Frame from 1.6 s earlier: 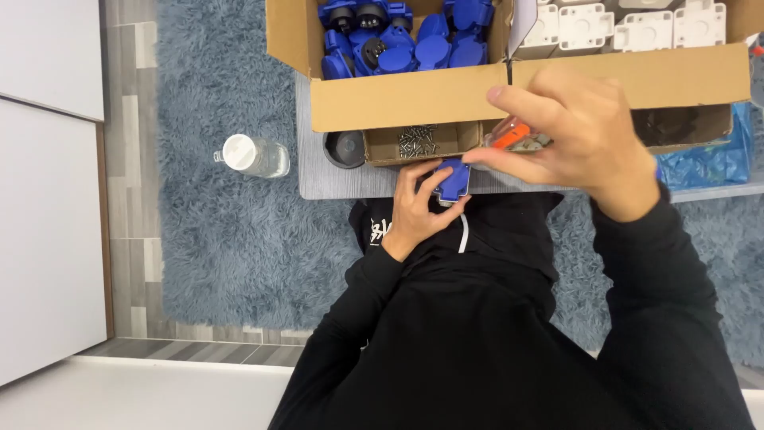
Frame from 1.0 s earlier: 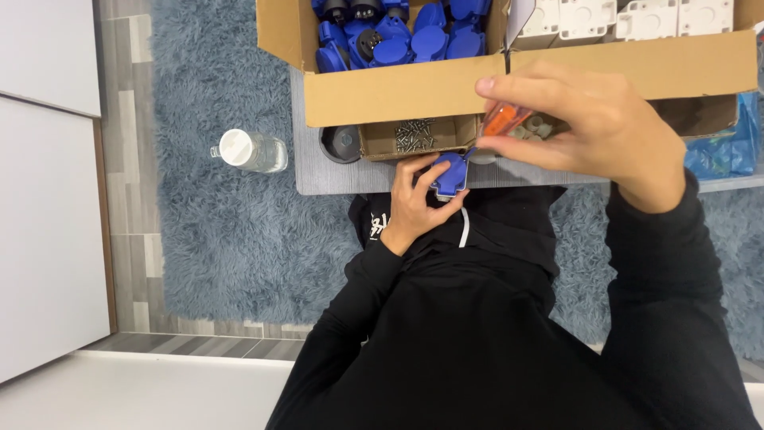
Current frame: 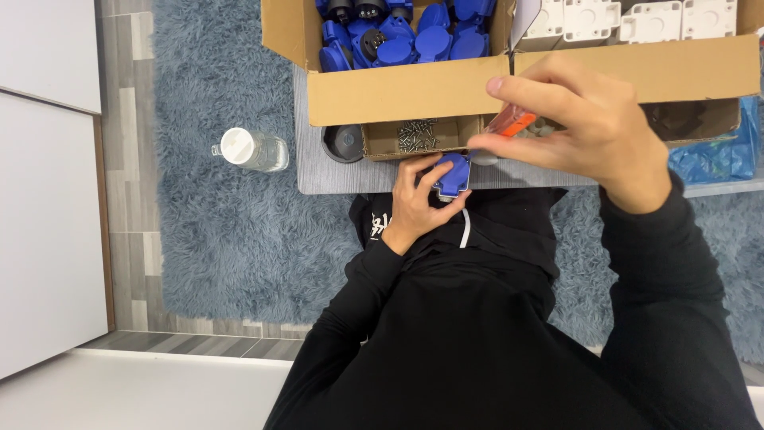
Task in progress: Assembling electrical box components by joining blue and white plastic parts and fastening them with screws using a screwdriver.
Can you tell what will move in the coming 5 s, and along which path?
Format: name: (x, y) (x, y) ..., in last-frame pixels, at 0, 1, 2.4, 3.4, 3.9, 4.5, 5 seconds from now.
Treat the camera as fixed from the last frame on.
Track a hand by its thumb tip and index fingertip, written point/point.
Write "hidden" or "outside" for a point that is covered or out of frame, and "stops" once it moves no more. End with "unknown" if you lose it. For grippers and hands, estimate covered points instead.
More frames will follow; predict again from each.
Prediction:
right hand: (480, 127)/(497, 82) (489, 138)/(494, 94) (467, 132)/(506, 102) (473, 120)/(506, 89) (528, 149)/(503, 96) (467, 135)/(500, 80) (505, 145)/(503, 78)

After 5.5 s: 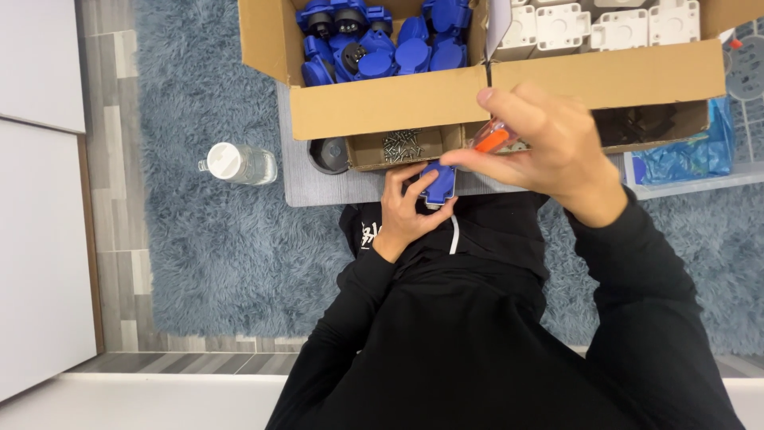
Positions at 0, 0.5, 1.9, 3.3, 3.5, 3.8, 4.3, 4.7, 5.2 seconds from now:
orange-handled screwdriver: (487, 140) (496, 150) (508, 136) (592, 159) (591, 163) (592, 168) (597, 168) (596, 168) (592, 173)
small metal screw: hidden hidden (470, 128) (437, 155) (434, 166) (434, 176) stops
left hand: (452, 195)/(434, 169) (453, 195)/(438, 172) (449, 205)/(436, 175) (434, 182)/(418, 158) (439, 181)/(428, 161) (435, 182)/(431, 170) (427, 184)/(422, 171) stops
right hand: (446, 148)/(487, 90) (487, 153)/(513, 102) (518, 130)/(560, 122) (648, 157)/(681, 144) (651, 162)/(681, 145) (654, 164)/(682, 146) (664, 164)/(687, 144) (663, 167)/(686, 145) (652, 173)/(686, 150)

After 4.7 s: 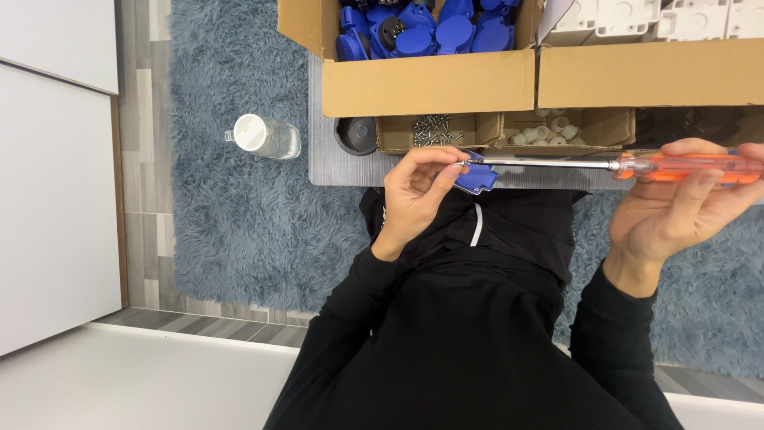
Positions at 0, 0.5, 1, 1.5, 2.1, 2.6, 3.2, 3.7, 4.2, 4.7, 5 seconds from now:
orange-handled screwdriver: (640, 166) (635, 171) (627, 169) (629, 150) (565, 116) (545, 125) (542, 125) (542, 127) (537, 132) stops
small metal screw: (464, 164) (462, 164) (463, 166) (486, 187) (494, 160) stops
left hand: (459, 174)/(453, 160) (455, 173)/(449, 160) (453, 176)/(448, 164) (474, 192)/(470, 176) (487, 193)/(479, 170) stops
right hand: (718, 171)/(749, 149) (705, 177)/(749, 154) (687, 174)/(729, 148) (684, 143)/(701, 115) (564, 123)/(632, 54) (524, 129)/(557, 75) (554, 143)/(543, 78) (514, 131)/(545, 73) (535, 151)/(533, 89) (519, 147)/(539, 88) (491, 124)/(559, 81)

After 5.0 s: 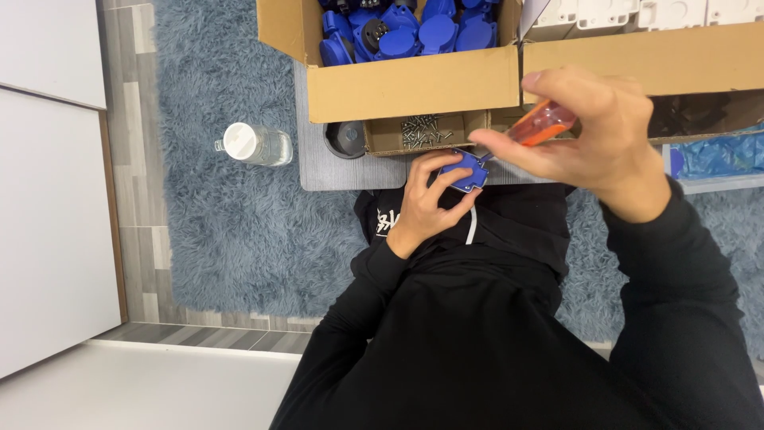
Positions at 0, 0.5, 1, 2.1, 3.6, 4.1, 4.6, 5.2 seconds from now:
orange-handled screwdriver: (525, 133) (525, 140) (529, 134) (523, 135) (518, 146) (514, 143) (519, 151) (520, 147)
right hand: (478, 123)/(541, 76) (562, 151)/(517, 98) (492, 124)/(527, 82) (479, 133)/(519, 88) (556, 159)/(510, 120) (484, 139)/(503, 111) (531, 172)/(520, 127) (519, 177)/(516, 126)

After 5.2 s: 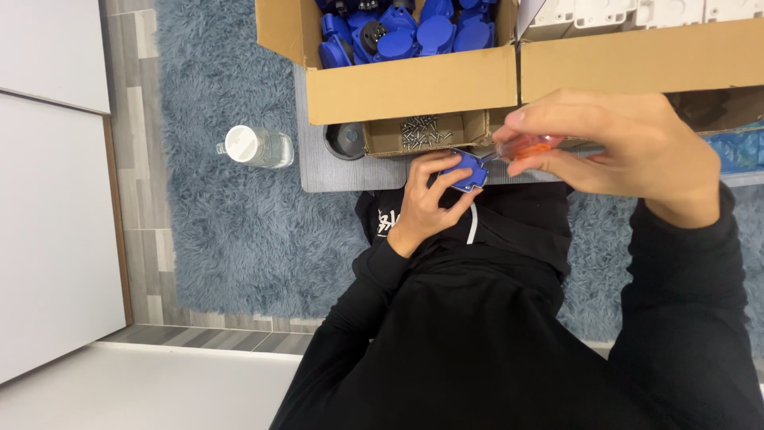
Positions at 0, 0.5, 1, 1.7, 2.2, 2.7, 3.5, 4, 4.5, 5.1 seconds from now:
orange-handled screwdriver: (518, 147) (544, 142) (467, 252) (484, 243) stops
white socket box with blue lid: (466, 172) (468, 171) (469, 171) (515, 190) (510, 187) (424, 114) (509, 62) (520, 55) (538, 62) (543, 67)
left hand: (476, 187)/(468, 169) (478, 186)/(468, 170) (481, 186)/(473, 169) (516, 211)/(518, 183) (514, 230)/(501, 156) (425, 159)/(418, 109) (477, 125)/(506, 60) (479, 123)/(515, 55) (498, 129)/(536, 67) (502, 127)/(546, 69)
right hand: (518, 177)/(513, 126) (525, 148)/(540, 116) (477, 260)/(458, 243) (565, 183)/(508, 180) (512, 219)/(539, 154) (373, 341)/(364, 344) (357, 378)/(352, 391) (370, 362)/(388, 364) (367, 364)/(386, 362) (354, 371)/(338, 378)

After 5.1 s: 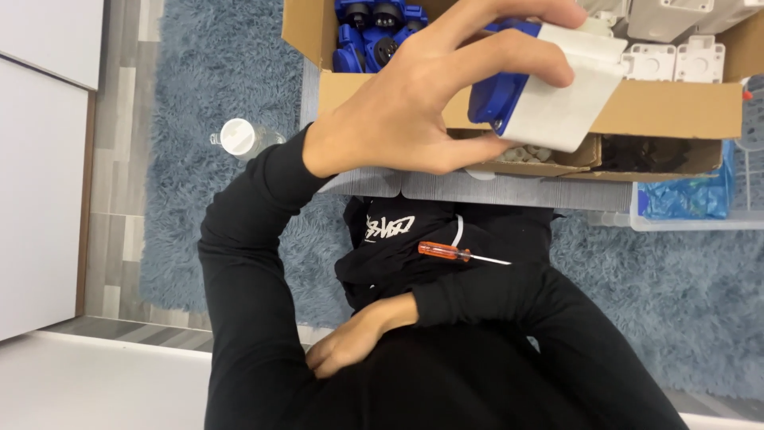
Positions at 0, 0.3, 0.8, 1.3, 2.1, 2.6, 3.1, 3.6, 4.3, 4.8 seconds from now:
white socket box with blue lid: (549, 85) (556, 91) (554, 100) (462, 138) (498, 223) (476, 228) (741, 192) (645, 197) (643, 202) (644, 203)
blue socket cover with black insert: (387, 13) (387, 13) (387, 13) (387, 13) (387, 13) (387, 13) (387, 13) (387, 13) (377, 12) outside
left hand: (504, 136)/(554, 85) (508, 149)/(558, 95) (507, 152)/(557, 98) (442, 188)/(483, 70) (473, 218)/(484, 184) (454, 212)/(471, 195) (480, 245)/(492, 228) (467, 238)/(482, 217) (372, 5)/outside (385, 12)/outside
right hand: (324, 372)/(305, 379) (322, 378)/(321, 391) (323, 386)/(303, 395) (391, 282)/(384, 290) (497, 249)/(505, 189) (475, 245)/(476, 222) (724, 195)/(763, 176) (653, 185)/(659, 185) (641, 188)/(650, 190) (674, 181)/(683, 175)

